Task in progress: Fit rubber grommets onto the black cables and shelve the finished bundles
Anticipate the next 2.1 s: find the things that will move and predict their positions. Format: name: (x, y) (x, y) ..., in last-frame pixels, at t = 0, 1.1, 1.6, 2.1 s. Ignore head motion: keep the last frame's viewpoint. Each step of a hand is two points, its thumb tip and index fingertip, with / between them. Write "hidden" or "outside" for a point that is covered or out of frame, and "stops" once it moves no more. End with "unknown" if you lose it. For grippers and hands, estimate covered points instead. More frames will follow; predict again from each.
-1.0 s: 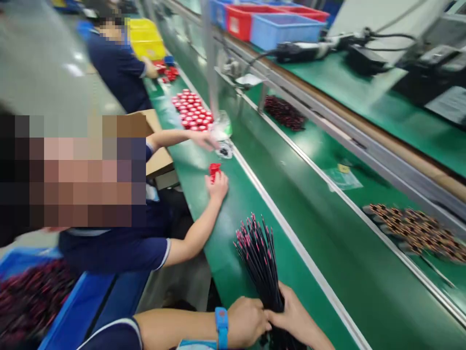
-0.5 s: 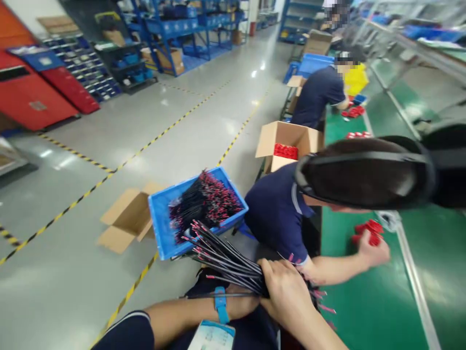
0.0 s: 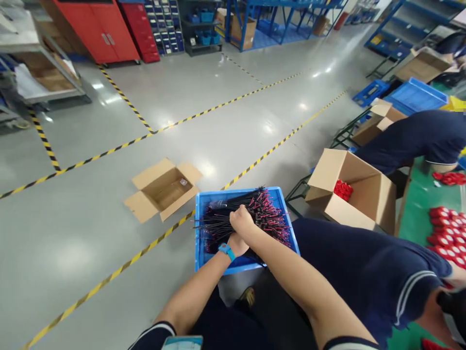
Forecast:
small bundle of black cables with red tips: (234, 223) (239, 224) (272, 221) hidden
left hand: (254, 239)/(252, 236) (235, 212)/(235, 197) unknown
right hand: (232, 221)/(233, 219) (221, 287)/(225, 273) outside outside

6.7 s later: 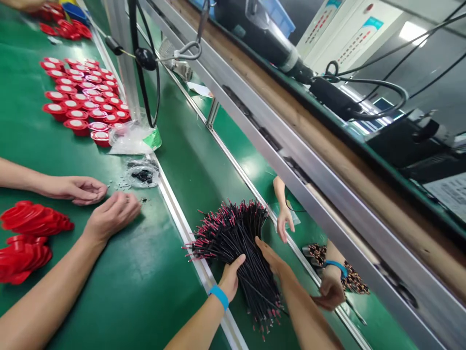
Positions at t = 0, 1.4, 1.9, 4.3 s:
large bundle of black cables with grommets: (242, 253) outside hidden hidden
right hand: (255, 237)/(248, 242) outside unknown

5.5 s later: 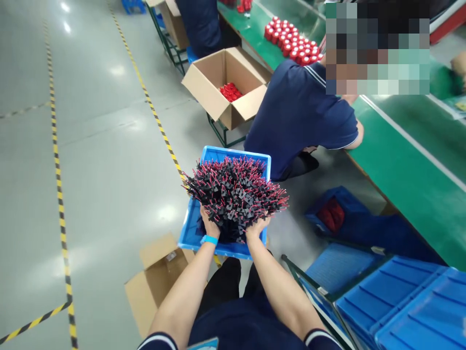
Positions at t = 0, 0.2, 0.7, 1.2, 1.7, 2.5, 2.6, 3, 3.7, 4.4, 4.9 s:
large bundle of black cables with grommets: (233, 197) (233, 198) (231, 196) (227, 193) (230, 195) (230, 195) (230, 195) (230, 195) (224, 192) (211, 193) (193, 170)
blue plastic bin: (227, 204) (227, 204) (227, 204) (227, 204) (227, 204) (227, 204) (227, 204) (227, 204) (222, 198) (213, 201) (193, 177)

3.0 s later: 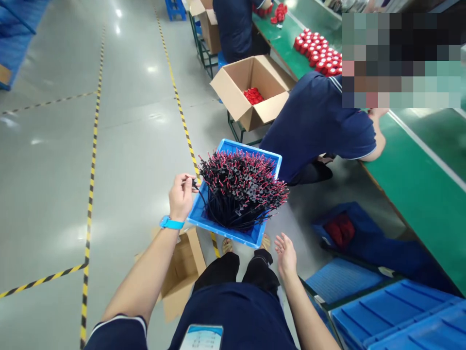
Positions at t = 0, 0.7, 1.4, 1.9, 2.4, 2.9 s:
large bundle of black cables with grommets: (241, 191) (235, 187) (223, 186) (211, 163) (200, 153) (183, 137)
blue plastic bin: (236, 195) (233, 191) (225, 192) (209, 168) (190, 156) (171, 138)
left hand: (190, 177)/(193, 179) (199, 205)/(196, 206) (200, 220)/(196, 223) (195, 206)/(191, 209) (182, 190)/(180, 191) (161, 168)/(161, 170)
right hand: (284, 236)/(281, 235) (249, 220)/(255, 212) (262, 205)/(264, 202) (245, 171)/(247, 169) (205, 191)/(212, 187) (182, 166)/(192, 166)

